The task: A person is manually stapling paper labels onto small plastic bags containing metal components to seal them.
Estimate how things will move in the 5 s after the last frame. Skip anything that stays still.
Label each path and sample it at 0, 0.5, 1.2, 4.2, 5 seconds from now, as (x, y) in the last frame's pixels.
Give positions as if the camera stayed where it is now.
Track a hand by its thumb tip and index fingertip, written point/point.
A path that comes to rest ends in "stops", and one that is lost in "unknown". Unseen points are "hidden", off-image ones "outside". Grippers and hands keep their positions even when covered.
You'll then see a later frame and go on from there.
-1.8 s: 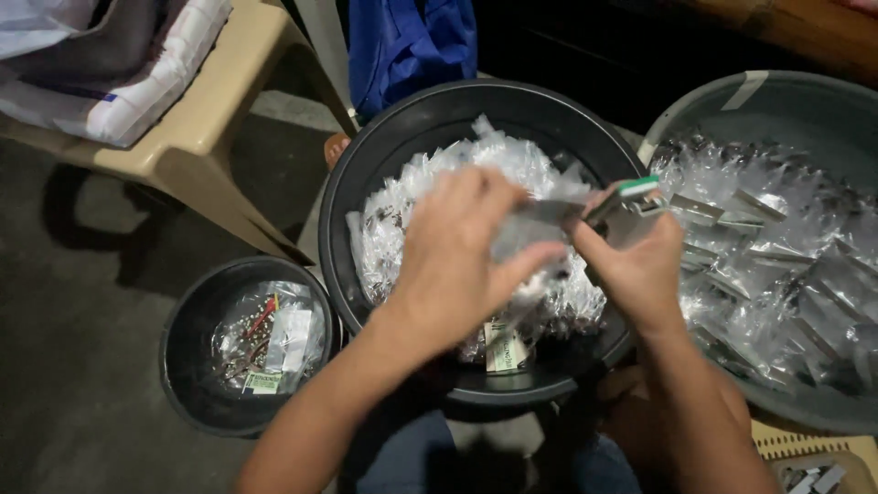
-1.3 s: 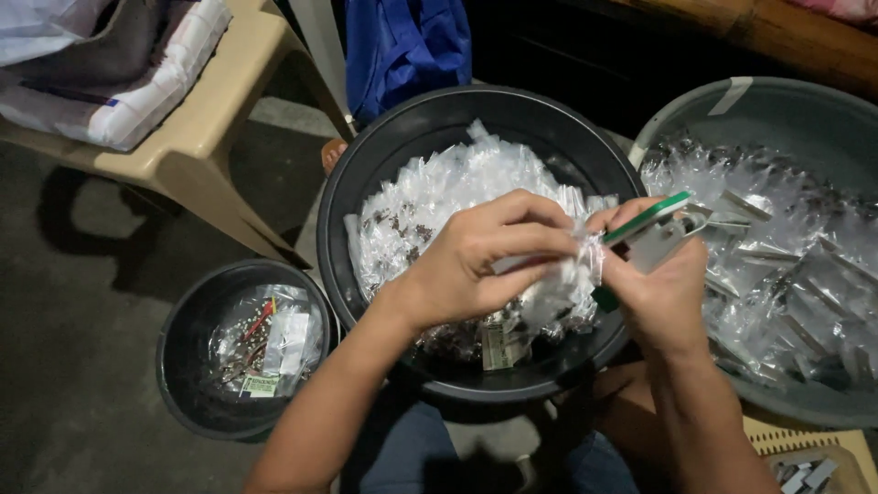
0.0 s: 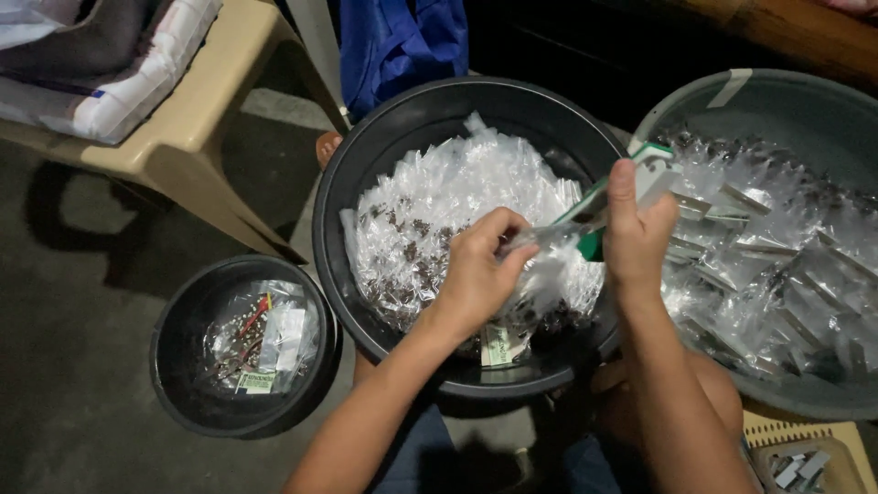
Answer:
green and white stapler: (617, 199) (598, 196) (614, 250) (789, 257) (558, 261)
bunch of small plastic bags with paper label: (549, 266) (553, 284) (543, 254) hidden hidden
bunch of small plastic bags with paper label: hidden hidden hidden (491, 352) (523, 297)
left hand: (537, 257)/(526, 242) (561, 276)/(549, 258) (571, 292)/(513, 215) (488, 343)/(492, 317) (533, 278)/(532, 249)
right hand: (608, 163)/(606, 193) (576, 175)/(577, 209) (568, 254)/(584, 250) (774, 261)/(803, 214) (536, 284)/(545, 252)

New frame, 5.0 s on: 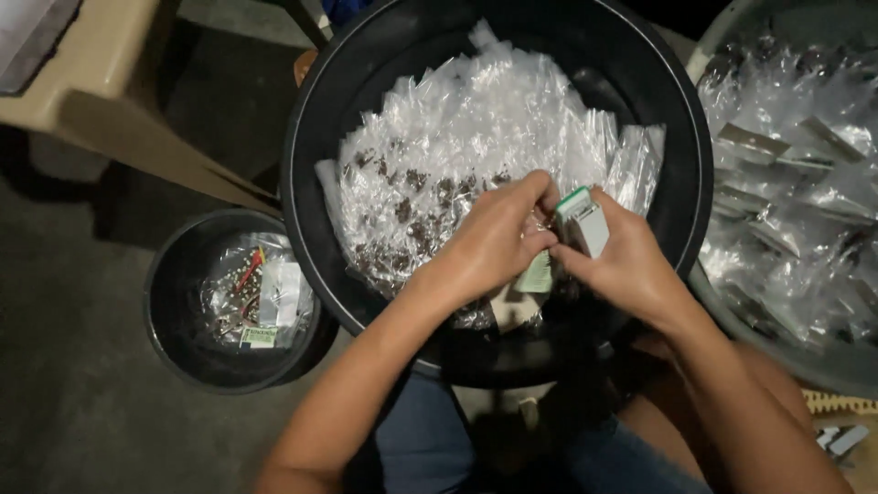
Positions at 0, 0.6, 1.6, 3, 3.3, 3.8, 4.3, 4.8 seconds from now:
green and white stapler: (582, 222) (745, 170) (705, 186) (650, 182) (671, 192) (789, 186) (754, 180) (666, 165)
bunch of small plastic bags with paper label: (535, 268) (632, 184) (562, 204) (581, 276) (584, 225) (668, 190) (638, 187) (564, 190)
left hand: (548, 248)/(549, 213) (449, 123)/(450, 139) (563, 199)/(524, 114) (589, 263)/(583, 258) (586, 217)/(596, 193) (529, 94)/(491, 108) (495, 104)/(493, 107) (553, 248)/(547, 230)
right hand: (552, 250)/(565, 210) (677, 173)/(711, 157) (606, 194)/(653, 168) (631, 158)/(634, 193) (616, 210)/(629, 180) (716, 174)/(759, 174) (680, 182)/(707, 173) (603, 180)/(636, 166)

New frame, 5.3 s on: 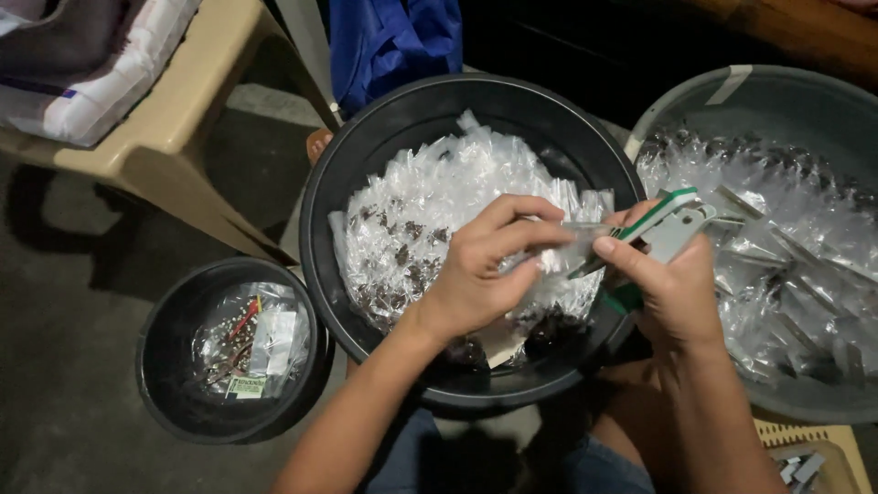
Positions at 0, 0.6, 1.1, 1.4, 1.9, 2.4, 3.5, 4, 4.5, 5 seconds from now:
green and white stapler: (658, 233) (611, 197) (642, 219) (707, 223) (691, 228) (617, 212) (701, 217) (648, 188) (624, 187) (622, 196)
bunch of small plastic bags with paper label: (569, 255) (560, 272) (571, 235) (615, 216) (602, 225) (545, 208) (558, 251) (556, 259) (555, 272) (549, 274)
left hand: (539, 253)/(570, 235) (559, 265)/(553, 256) (556, 224)/(558, 208) (496, 141)/(500, 135) (454, 169)/(454, 165) (541, 244)/(539, 222) (548, 241)/(552, 216) (553, 247)/(552, 233) (563, 259)/(561, 238) (555, 262)/(550, 248)
right hand: (593, 242)/(624, 227) (590, 179)/(595, 219) (602, 228)/(606, 212) (655, 224)/(704, 216) (639, 231)/(669, 214) (561, 218)/(588, 209) (690, 176)/(680, 185) (653, 164)/(613, 181) (596, 168)/(598, 204) (591, 174)/(603, 206)

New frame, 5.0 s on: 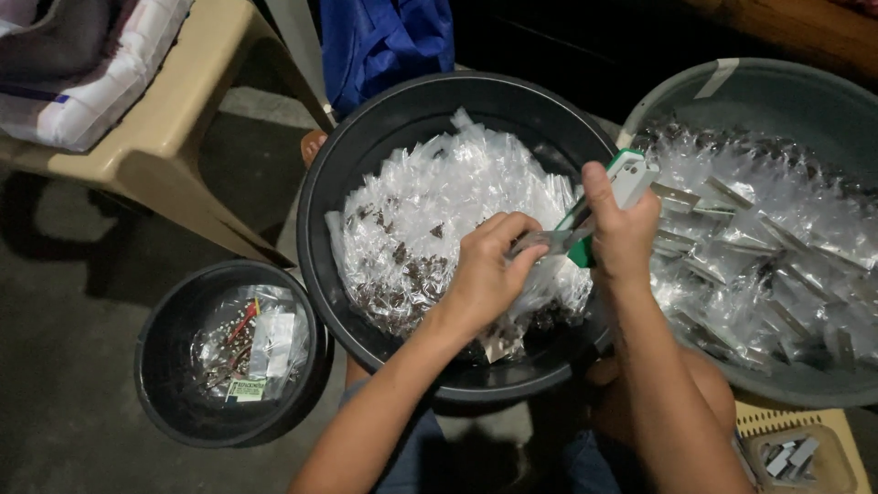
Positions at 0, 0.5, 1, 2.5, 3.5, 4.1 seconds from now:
green and white stapler: (616, 189) (621, 198) (600, 203) (585, 260) (594, 256) (620, 253)
bunch of small plastic bags with paper label: (546, 268) (550, 272) (550, 284) (533, 261) (537, 285) (541, 297)
left hand: (552, 255)/(546, 242) (554, 262)/(547, 247) (559, 279)/(550, 262) (512, 261)/(511, 244) (539, 269)/(540, 222) (548, 287)/(560, 243)
right hand: (585, 168)/(597, 200) (596, 177)/(602, 202) (576, 180)/(583, 214) (558, 265)/(574, 253) (561, 273)/(580, 259) (580, 275)/(606, 257)

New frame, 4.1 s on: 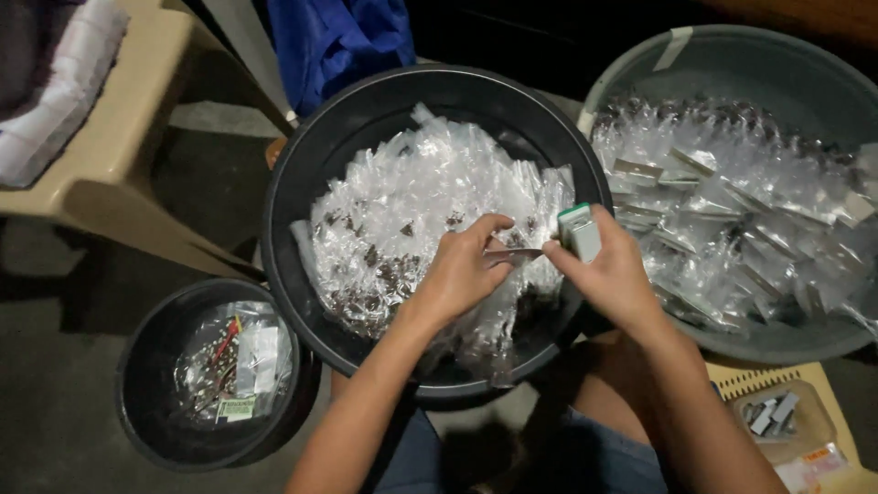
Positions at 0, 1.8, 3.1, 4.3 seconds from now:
green and white stapler: (579, 233) hidden (687, 192) (572, 198)
bunch of small plastic bags with paper label: (508, 285) hidden hidden (790, 133)
bunch of small plastic bags with paper label: hidden hidden (602, 191) (518, 195)
left hand: (514, 274)/(521, 229) (471, 326)/(471, 299) (472, 159)/(453, 165) (527, 212)/(503, 193)
right hand: (543, 260)/(566, 238) (730, 170)/(734, 173) (638, 190)/(667, 182) (527, 204)/(553, 195)

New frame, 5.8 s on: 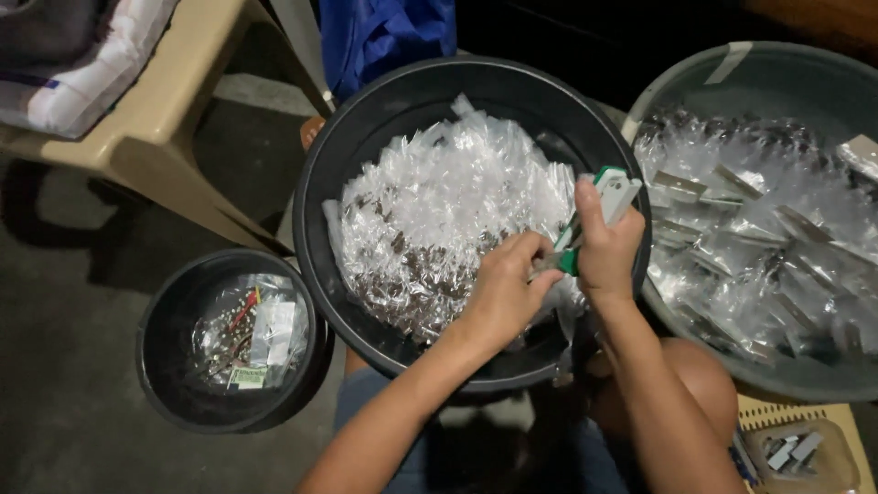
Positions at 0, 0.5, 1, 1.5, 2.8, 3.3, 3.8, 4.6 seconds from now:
green and white stapler: (604, 206) (669, 184) (706, 208) (592, 223) (636, 197) (629, 198) (678, 218) (580, 217)
bunch of small plastic bags with paper label: (560, 288) (576, 200) (619, 212) (526, 238) (543, 260) (532, 256) (592, 211) (520, 211)
left hand: (558, 277)/(550, 255) (575, 175)/(577, 161) (455, 211)/(457, 223) (498, 202)/(488, 206) (541, 247)/(534, 236) (522, 246)/(521, 228) (432, 184)/(419, 182) (518, 210)/(494, 203)
right hand: (581, 187)/(584, 210) (616, 185)/(643, 170) (656, 199)/(711, 201) (558, 228)/(579, 216) (609, 176)/(609, 194) (583, 208)/(594, 203) (627, 225)/(651, 211) (535, 228)/(558, 210)

